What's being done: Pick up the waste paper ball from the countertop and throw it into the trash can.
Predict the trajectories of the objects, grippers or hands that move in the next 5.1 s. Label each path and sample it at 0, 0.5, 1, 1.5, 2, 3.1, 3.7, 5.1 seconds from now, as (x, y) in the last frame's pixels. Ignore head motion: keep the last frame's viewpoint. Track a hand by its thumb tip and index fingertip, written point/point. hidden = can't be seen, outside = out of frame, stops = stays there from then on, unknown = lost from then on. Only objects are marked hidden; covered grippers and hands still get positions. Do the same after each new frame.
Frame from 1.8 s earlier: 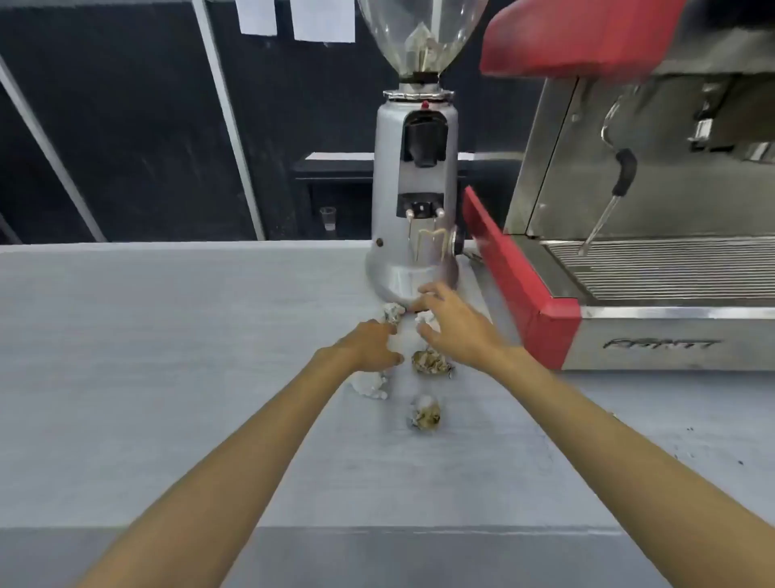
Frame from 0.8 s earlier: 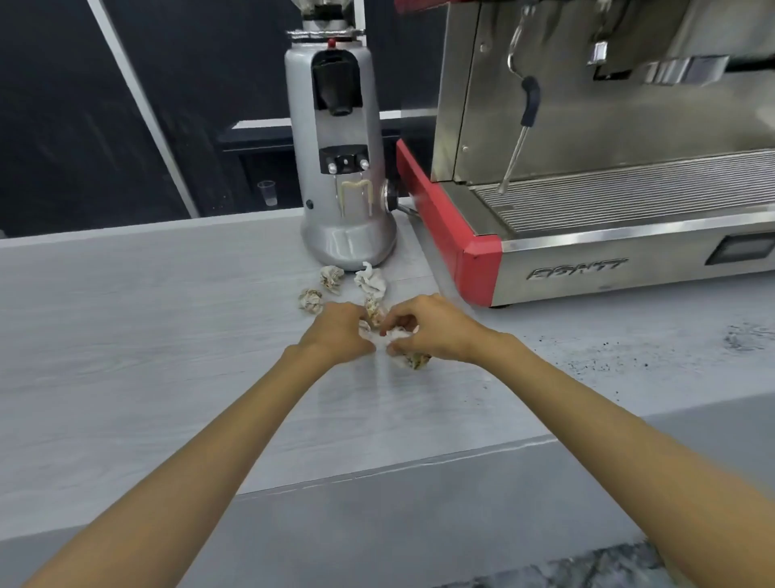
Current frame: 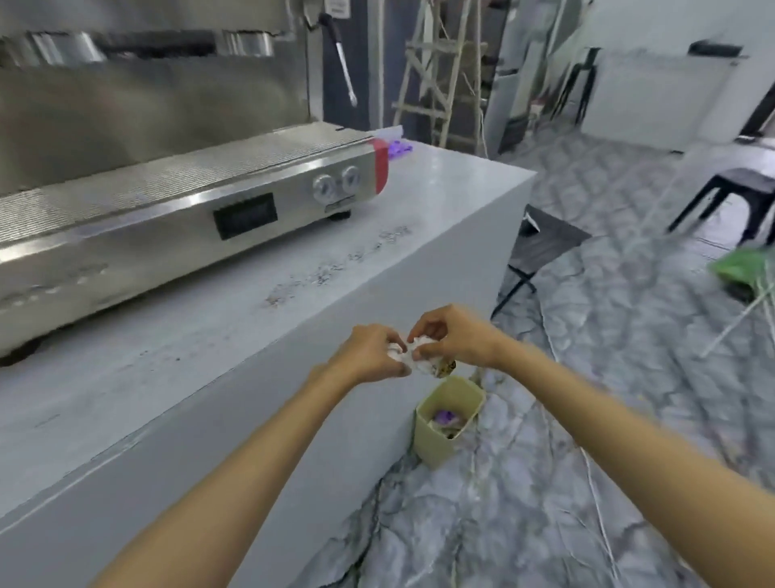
white crumpled paper ball: (398, 355) (462, 359) (455, 395) hidden hidden hidden hidden hidden
white and brown stained paper ball: (436, 360) (495, 377) hidden hidden hidden hidden hidden hidden
small stained paper ball: hidden hidden hidden hidden hidden outside outside (459, 345)
brown stained paper ball: hidden hidden hidden hidden hidden outside outside (483, 345)
left hand: (413, 368)/(408, 348) (470, 368)/(464, 354) (454, 382)/(451, 368) (465, 337)/(464, 332) (430, 232)/(424, 227) outside outside (466, 347)/(458, 343)
right hand: (410, 353)/(408, 340) (484, 364)/(488, 359) (464, 369)/(466, 366) (478, 336)/(477, 335) (439, 233)/(431, 230) outside outside (482, 346)/(486, 340)

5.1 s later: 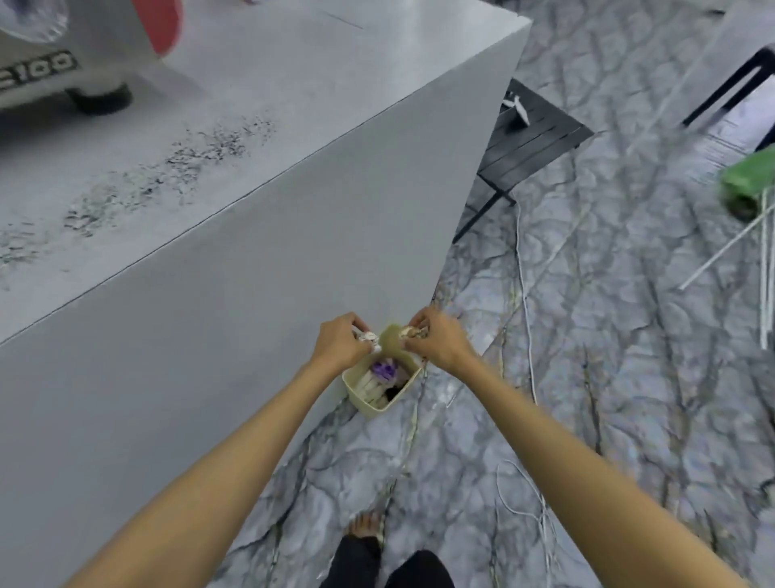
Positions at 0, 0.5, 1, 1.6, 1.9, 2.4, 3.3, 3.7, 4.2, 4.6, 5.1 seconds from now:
small stained paper ball: (369, 339) (396, 350) hidden hidden hidden hidden hidden hidden hidden hidden hidden
small off-white paper ball: hidden hidden hidden hidden hidden hidden hidden hidden hidden (252, 572) (375, 353)
white crumpled paper ball: hidden hidden hidden hidden hidden hidden hidden hidden hidden (372, 512) (405, 354)
left hand: (376, 346)/(369, 335) (384, 338)/(373, 328) (382, 222)/(364, 211) unknown
right hand: (403, 342)/(413, 329) (399, 330)/(401, 318) (382, 228)/(370, 212) unknown

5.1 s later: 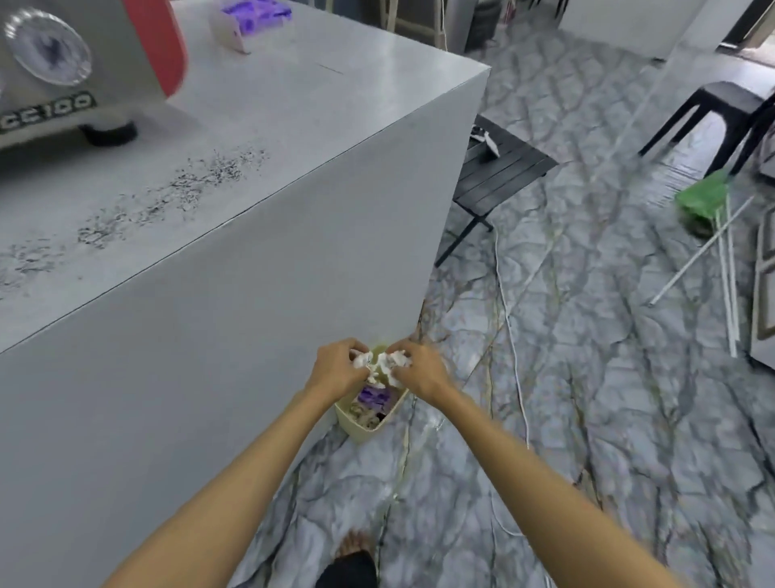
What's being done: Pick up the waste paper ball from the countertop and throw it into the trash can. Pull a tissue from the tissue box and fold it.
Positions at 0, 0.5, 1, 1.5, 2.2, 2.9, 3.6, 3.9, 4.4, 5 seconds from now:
left hand: (366, 372)/(367, 353) (383, 319)/(384, 312) (421, 93)/(416, 84) outside outside (255, 13)/(212, 22) outside outside unknown
right hand: (396, 368)/(386, 353) (408, 324)/(399, 318) (420, 109)/(409, 115) outside outside outside outside outside unknown

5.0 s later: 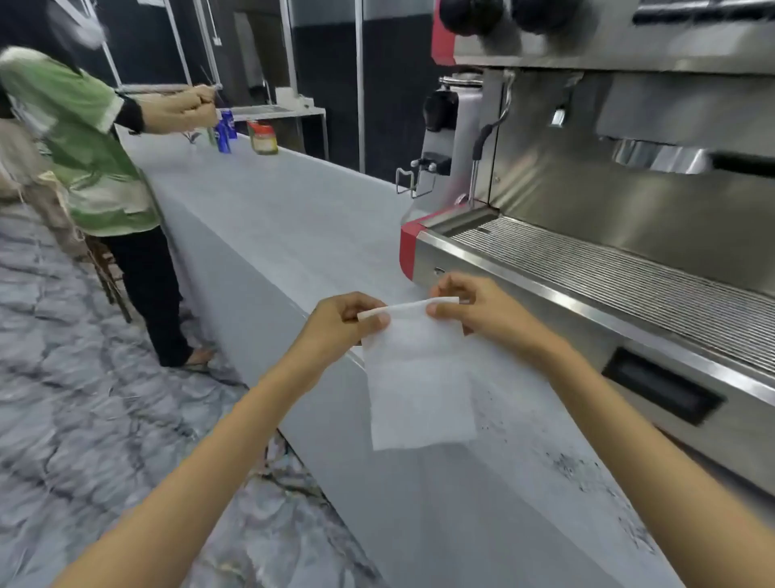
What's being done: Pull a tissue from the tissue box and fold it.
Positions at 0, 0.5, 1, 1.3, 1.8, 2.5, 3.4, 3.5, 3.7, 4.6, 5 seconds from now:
white tissue sheet: (418, 373) (367, 264) (347, 214) (330, 200) (328, 202) (330, 213) (337, 211) (337, 207) (335, 203) (328, 210) (320, 196)
left hand: (389, 316)/(393, 311) (369, 228)/(381, 233) (356, 204)/(353, 200) (340, 186)/(346, 187) (339, 190)/(337, 190) (343, 199)/(347, 194) (348, 196)/(352, 186) (348, 194)/(346, 193) (342, 188)/(343, 186) (338, 199)/(333, 195) (318, 185)/(327, 189)
right hand: (426, 306)/(430, 302) (392, 240)/(389, 236) (372, 210)/(368, 204) (358, 190)/(353, 187) (353, 199)/(350, 194) (353, 208)/(356, 196) (364, 209)/(363, 204) (363, 205)/(361, 200) (362, 203)/(359, 197) (355, 212)/(354, 207) (352, 198)/(349, 190)

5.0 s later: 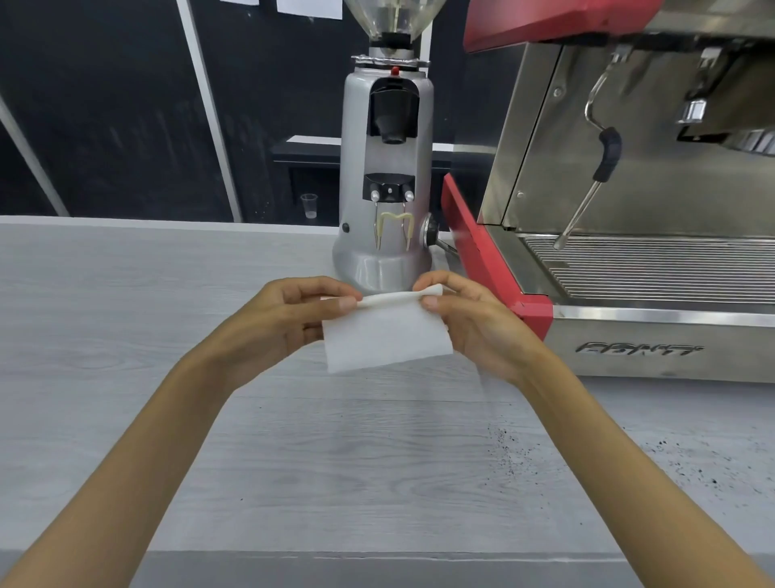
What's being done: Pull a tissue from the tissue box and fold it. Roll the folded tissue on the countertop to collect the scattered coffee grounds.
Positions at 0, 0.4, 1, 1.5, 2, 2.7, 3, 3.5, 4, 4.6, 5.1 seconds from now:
white tissue sheet: (387, 329) (374, 326) (380, 315) (387, 313) (374, 318) (363, 329) (363, 388) (323, 366) (305, 374) (342, 426) (209, 416)
left hand: (353, 305)/(368, 304) (353, 308)/(356, 284) (351, 298)/(368, 297) (357, 311)/(373, 309) (345, 320)/(350, 311) (337, 321)/(348, 321) (331, 381)/(344, 381) (286, 363)/(301, 361) (260, 387)/(277, 376) (299, 449)/(317, 434) (168, 440)/(188, 432)
right hand: (421, 299)/(417, 287) (404, 314)/(401, 293) (408, 306)/(412, 304) (414, 314)/(415, 307) (400, 321)/(399, 312) (397, 319)/(383, 319) (397, 375)/(385, 379) (355, 353)/(346, 358) (336, 360)/(326, 360) (369, 408)/(359, 412) (242, 382)/(231, 390)

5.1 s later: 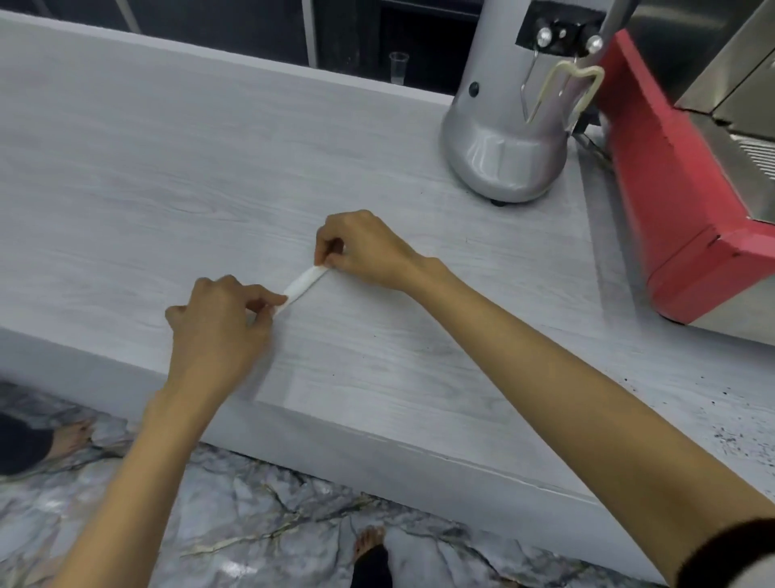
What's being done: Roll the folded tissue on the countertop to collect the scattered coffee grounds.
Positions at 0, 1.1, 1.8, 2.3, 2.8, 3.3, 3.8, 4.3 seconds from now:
white tissue sheet: (302, 285) (525, 287) (452, 329) (564, 394) (686, 400) (667, 341) (677, 421) (701, 394)
left hand: (264, 300)/(281, 296) (486, 277)/(502, 278) (424, 338)/(440, 336) (553, 415)/(556, 404) (656, 417)/(677, 410) (622, 312)/(637, 315) (627, 389)/(647, 403) (648, 371)/(672, 377)
right hand: (336, 257)/(324, 263) (582, 277)/(553, 274) (490, 298)/(474, 305) (578, 352)/(562, 358) (714, 370)/(695, 368) (735, 394)/(716, 375) (740, 425)/(707, 414) (754, 393)/(729, 387)

